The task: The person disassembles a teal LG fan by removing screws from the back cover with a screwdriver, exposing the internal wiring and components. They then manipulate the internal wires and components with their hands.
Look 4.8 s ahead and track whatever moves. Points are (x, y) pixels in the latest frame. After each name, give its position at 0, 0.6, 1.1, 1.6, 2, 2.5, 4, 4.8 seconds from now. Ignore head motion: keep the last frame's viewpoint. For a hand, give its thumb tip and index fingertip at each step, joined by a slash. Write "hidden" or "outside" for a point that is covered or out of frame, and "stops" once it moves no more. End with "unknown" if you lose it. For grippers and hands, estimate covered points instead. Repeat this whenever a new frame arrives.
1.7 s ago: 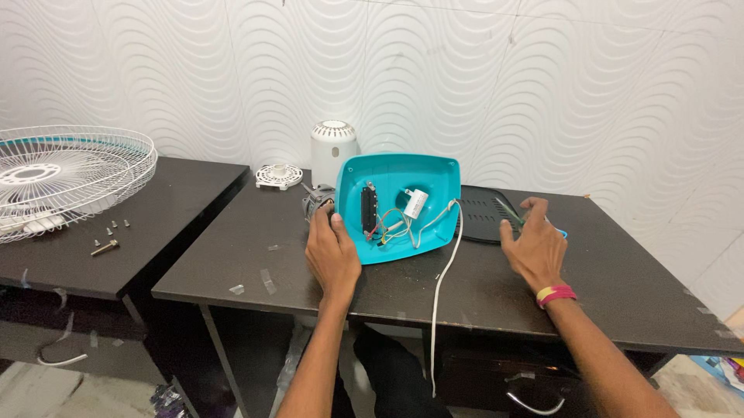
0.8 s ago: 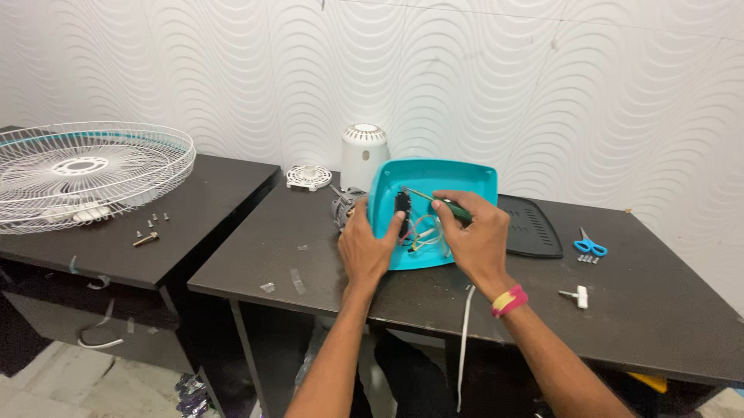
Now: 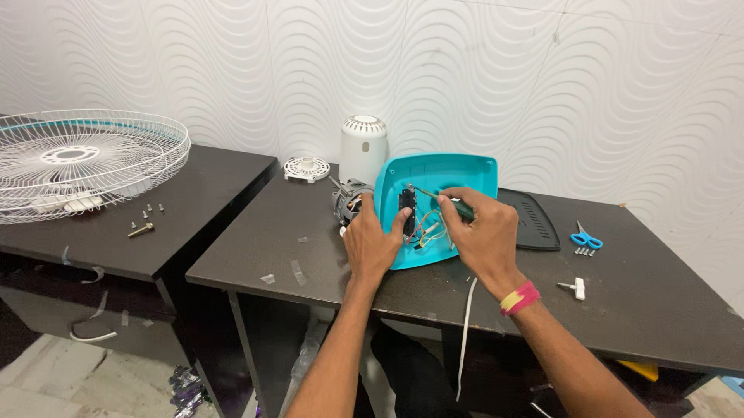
green-handled screwdriver: (445, 201) (439, 197) (430, 194) (432, 192) (435, 190) (440, 191) (434, 193) (432, 192)
right hand: (443, 198)/(444, 194) (433, 197)/(440, 193) (441, 208)/(433, 200) (438, 195)/(443, 189) (434, 191)/(444, 168) (447, 196)/(445, 184) (440, 200)/(436, 188) (453, 200)/(441, 195)

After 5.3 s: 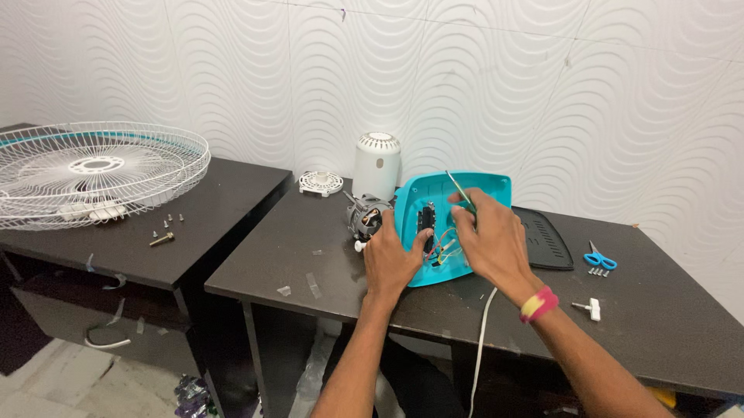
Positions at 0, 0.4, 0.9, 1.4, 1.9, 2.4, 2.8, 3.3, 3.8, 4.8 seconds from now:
green-handled screwdriver: (464, 194) (438, 203) (435, 204) (436, 208) (436, 210) (435, 212) (442, 202) (437, 208) (437, 213) (566, 242)
right hand: (458, 206)/(460, 197) (431, 203)/(439, 199) (432, 210)/(444, 206) (434, 212)/(446, 210) (438, 212)/(442, 203) (439, 217)/(437, 204) (436, 205)/(446, 204) (437, 210)/(436, 199) (440, 219)/(438, 208) (558, 249)/(555, 250)

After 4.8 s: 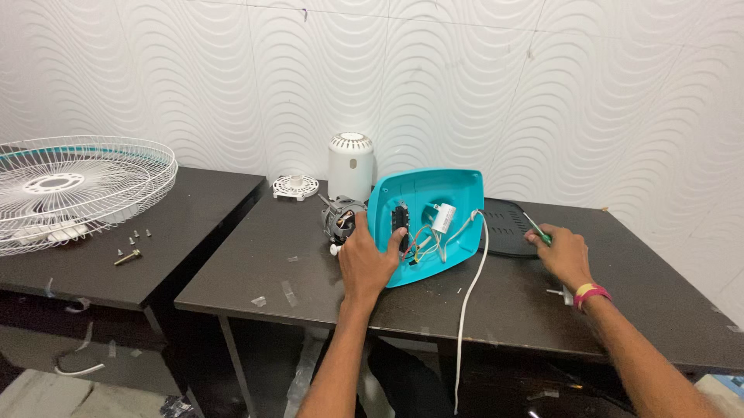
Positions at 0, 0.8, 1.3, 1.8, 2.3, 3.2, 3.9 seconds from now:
green-handled screwdriver: (538, 230) (560, 217) (446, 276) (439, 274) (440, 272) (429, 268) (429, 263)
left hand: (404, 230)/(372, 219) (401, 230)/(373, 221) (399, 239)/(384, 217) (402, 240)/(390, 222) (404, 239)/(393, 234) stops
right hand: (531, 237)/(528, 238) (545, 221)/(556, 222) (440, 275)/(439, 268) (433, 272)/(433, 267) (432, 272)/(432, 266) (440, 281)/(425, 262) (440, 275)/(436, 269)

